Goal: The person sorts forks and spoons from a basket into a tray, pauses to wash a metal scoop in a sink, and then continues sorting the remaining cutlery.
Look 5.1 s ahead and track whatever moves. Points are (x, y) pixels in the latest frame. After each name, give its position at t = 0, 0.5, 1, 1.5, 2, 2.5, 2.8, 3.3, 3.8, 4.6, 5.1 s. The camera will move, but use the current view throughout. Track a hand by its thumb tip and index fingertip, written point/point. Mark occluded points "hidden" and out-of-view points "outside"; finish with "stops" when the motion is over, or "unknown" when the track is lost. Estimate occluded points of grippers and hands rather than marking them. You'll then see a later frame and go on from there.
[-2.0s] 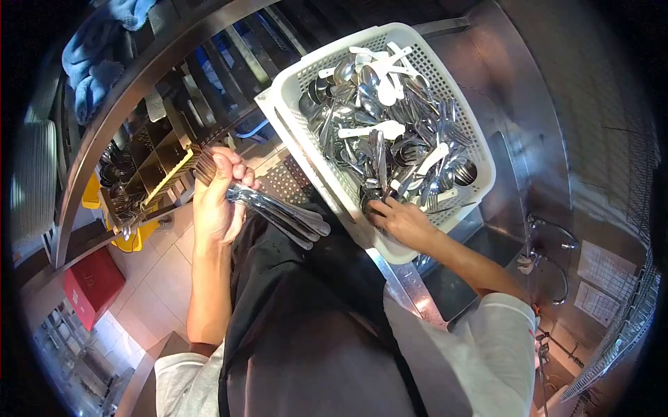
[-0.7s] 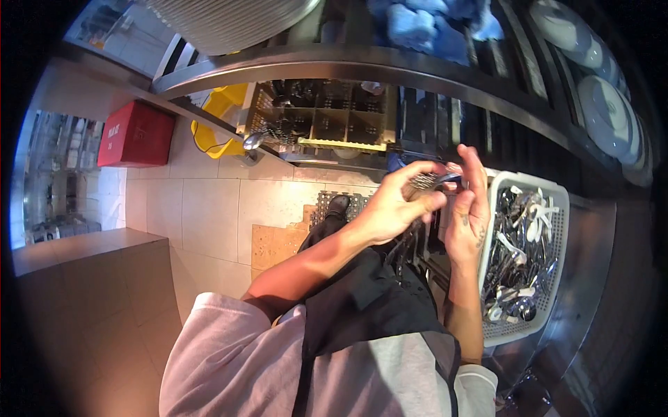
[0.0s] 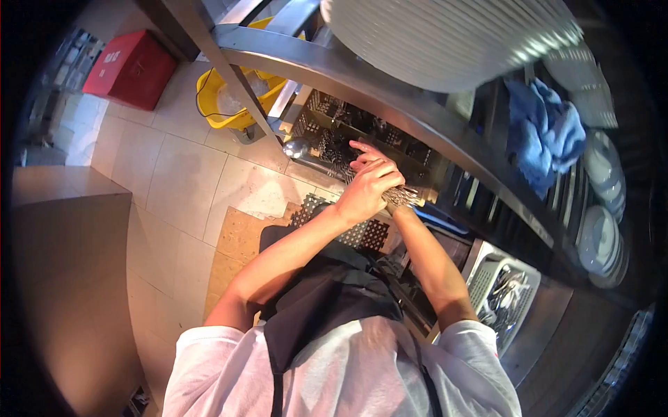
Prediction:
large bunch of metal forks: (397, 195) (342, 150) (344, 153) (349, 138) (335, 143) (334, 144) (334, 144) (334, 144) hidden hidden hidden
left hand: (390, 193)/(399, 182) (342, 173)/(313, 130) (334, 169)/(323, 114) (349, 151)/(348, 117) (339, 165)/(333, 117) (325, 191)/(316, 134) (411, 223)/(424, 187) (492, 307)/(506, 295) (510, 306)/(519, 300) (484, 331)/(495, 336) (493, 332)/(495, 338)
right hand: (357, 166)/(353, 156) (356, 157)/(355, 137) (351, 189)/(360, 139) (334, 156)/(339, 132) (334, 175)/(354, 136) (403, 224)/(427, 207) (476, 306)/(484, 301) (503, 345)/(506, 343) (496, 335)/(501, 329) (488, 351)/(485, 352) (492, 348)/(497, 348)

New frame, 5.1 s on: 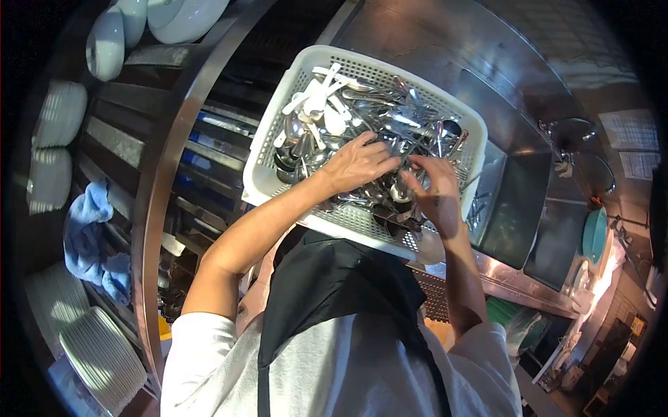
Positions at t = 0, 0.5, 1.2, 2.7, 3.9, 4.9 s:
shiny metal scoop: (400, 179) (373, 137) (332, 139) (500, 204) (459, 212) (515, 183)
left hand: (379, 166)/(395, 157) (378, 114)/(382, 113) (335, 130)/(341, 117) (511, 268)/(511, 239) (437, 200)/(437, 198) (520, 179)/(519, 168)
right hand: (404, 177)/(413, 160) (366, 166)/(365, 156) (350, 173)/(352, 142) (500, 215)/(499, 218) (458, 217)/(456, 219) (512, 194)/(505, 202)

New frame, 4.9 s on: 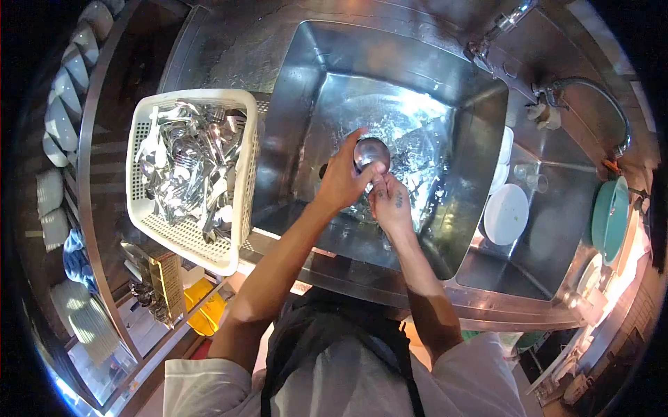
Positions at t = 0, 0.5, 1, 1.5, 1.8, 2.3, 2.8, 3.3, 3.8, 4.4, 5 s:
shiny metal scoop: (371, 156) (382, 162) (390, 167) (389, 189) (400, 185) (385, 177) (317, 225) (154, 315) (159, 336) (171, 323) (155, 328)
left hand: (365, 149)/(363, 131) (378, 157)/(371, 156) (357, 158)/(358, 153) (371, 176)/(362, 181) (331, 174)/(324, 164) (381, 191)/(362, 168) (295, 280)/(305, 233) (147, 330)/(136, 322) (156, 342)/(150, 339) (174, 324)/(165, 320) (149, 320)/(142, 318)
right hand: (376, 174)/(368, 186) (386, 180)/(381, 198) (390, 187)/(388, 188) (388, 205)/(395, 196) (403, 203)/(409, 194) (391, 197)/(390, 199) (324, 243)/(323, 243) (161, 320)/(161, 313) (162, 324)/(159, 316) (158, 311)/(158, 302) (177, 163)/(166, 141)

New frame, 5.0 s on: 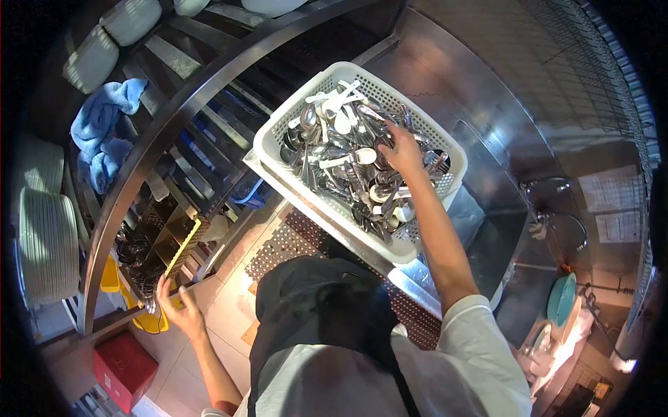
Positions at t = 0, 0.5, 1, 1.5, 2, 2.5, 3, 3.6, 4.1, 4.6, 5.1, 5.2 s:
small bunch of metal forks: hidden hidden hidden hidden (374, 142) (382, 176) (298, 103) (414, 124) (343, 91) (326, 83) (328, 93) (326, 93)
left hand: (180, 288)/(169, 280) (322, 189)/(321, 172) (362, 154)/(364, 151) (320, 130)/(302, 109) (370, 156)/(378, 118) (366, 176)/(381, 161) (299, 90)/(307, 98) (422, 139)/(420, 103) (356, 82)/(364, 81) (338, 69)/(347, 71) (341, 86)/(348, 85) (339, 85)/(346, 85)
right hand: (381, 147)/(387, 124) (390, 172)/(387, 159) (397, 148)/(404, 137) (367, 143)/(371, 135) (382, 144)/(387, 147) (413, 164)/(404, 174) (421, 146)/(427, 144) (428, 117)/(427, 111) (435, 165)/(434, 161) (443, 168)/(441, 162) (436, 177)/(438, 177) (437, 174)/(438, 171)

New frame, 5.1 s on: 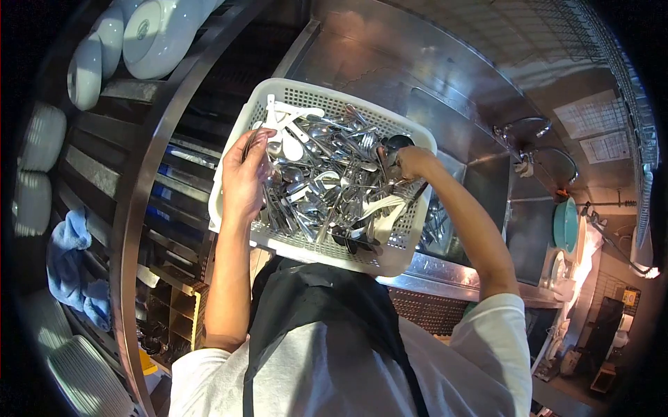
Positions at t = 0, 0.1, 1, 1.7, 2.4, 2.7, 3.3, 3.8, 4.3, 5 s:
small bunch of metal forks: (255, 153) (253, 154) (310, 136) (315, 236) (302, 320) (258, 383) outside outside (183, 385) hidden
dark metal ladle: (399, 146) (399, 146) (403, 150) (471, 120) (300, 298) (254, 355) (156, 372) hidden hidden hidden
left hand: (265, 138)/(273, 132) (263, 137)/(271, 133) (321, 115)/(327, 106) (291, 190)/(305, 211) (326, 312)/(293, 320) (260, 378)/(247, 387) outside outside (183, 385)/(177, 387) (195, 385)/(188, 385)
right hand: (407, 170)/(408, 168) (406, 167)/(406, 163) (407, 131)/(414, 126) (483, 127)/(475, 98) (332, 311)/(284, 269) (266, 376)/(252, 349) (158, 383)/(150, 373) (129, 347)/(125, 342) (189, 361)/(187, 354) (245, 346)/(245, 338)

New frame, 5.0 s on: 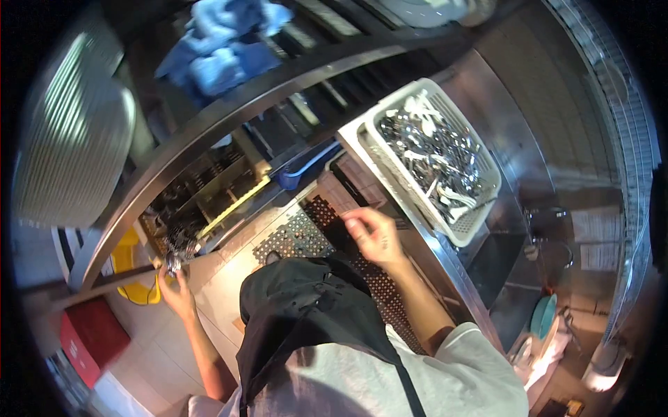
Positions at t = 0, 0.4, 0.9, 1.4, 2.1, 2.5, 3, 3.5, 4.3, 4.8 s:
bunch of metal spoons: hidden hidden (421, 140) (393, 93) (405, 78) (395, 86) (426, 102) (412, 99) (407, 97) (405, 97)
left hand: (177, 272)/(166, 267) (219, 230)/(209, 222) (423, 135)/(416, 123) (400, 74)/(396, 85) (416, 62)/(405, 61) (397, 62)/(387, 70) (439, 96)/(418, 86) (417, 82)/(414, 91) stops
right hand: (351, 222)/(349, 218) (423, 145)/(428, 134) (426, 131)/(420, 129) (421, 107)/(422, 102) (398, 124)/(396, 123) (385, 132)/(383, 134) (447, 92)/(430, 95) (412, 134)/(414, 133) (413, 125)/(412, 125) (422, 114)/(424, 114)

